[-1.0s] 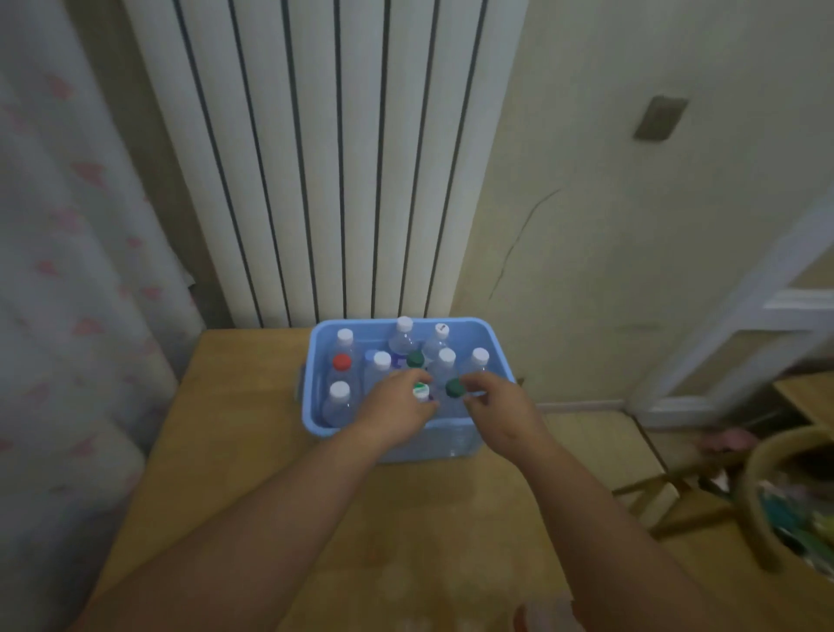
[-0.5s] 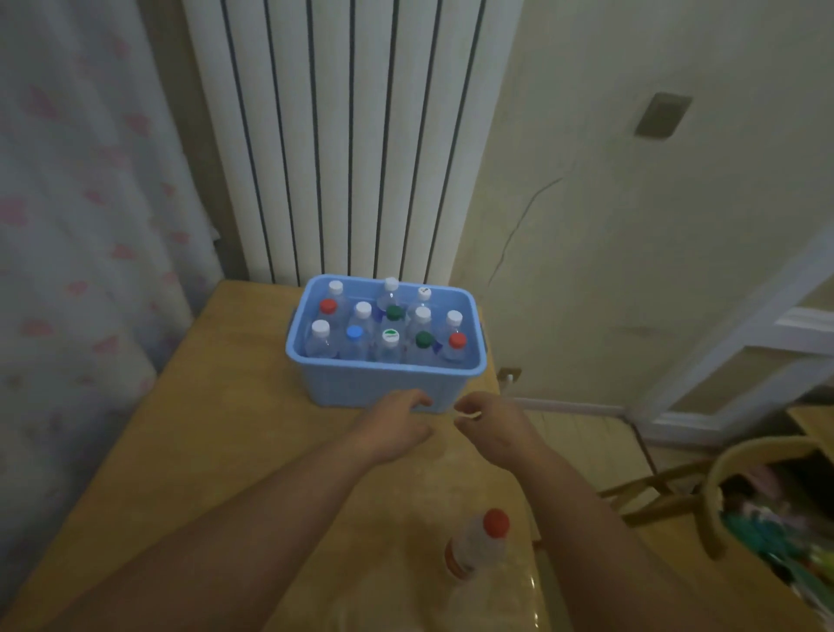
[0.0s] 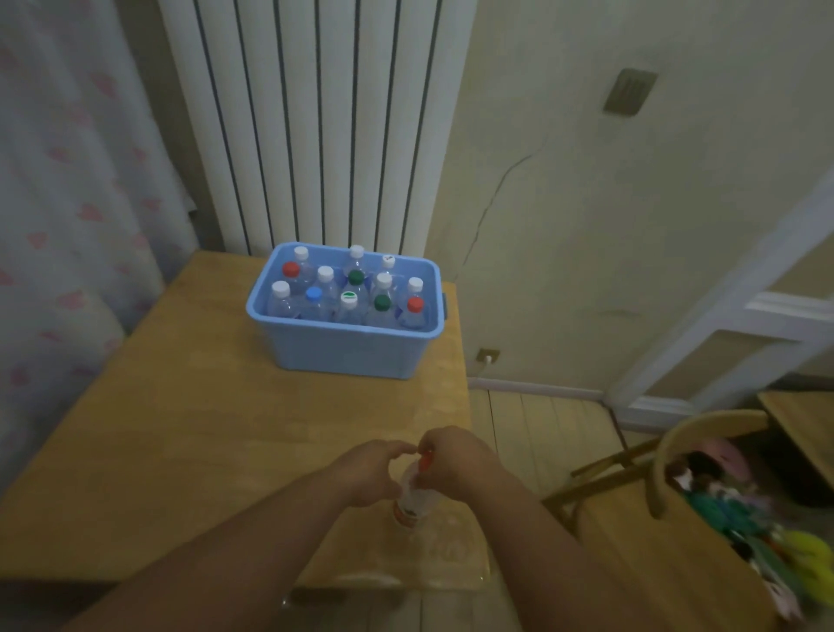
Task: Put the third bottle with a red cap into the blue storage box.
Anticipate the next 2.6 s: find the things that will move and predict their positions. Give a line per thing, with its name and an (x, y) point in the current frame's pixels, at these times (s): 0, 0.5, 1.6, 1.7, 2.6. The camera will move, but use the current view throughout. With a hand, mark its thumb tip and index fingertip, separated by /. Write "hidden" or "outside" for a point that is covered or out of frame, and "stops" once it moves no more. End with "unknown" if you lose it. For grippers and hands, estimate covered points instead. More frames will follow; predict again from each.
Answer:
clear plastic bottle with red cap and red label: (414, 494) (408, 473) (399, 228) (406, 225) (410, 289)
left hand: (403, 490)/(414, 442) (410, 473)/(413, 427) (401, 211)/(403, 187) (412, 207)/(412, 186) (413, 272)/(407, 261)
right hand: (412, 476)/(420, 452) (412, 441)/(408, 440) (391, 169)/(397, 148) (401, 170)/(407, 148) (412, 252)/(413, 249)

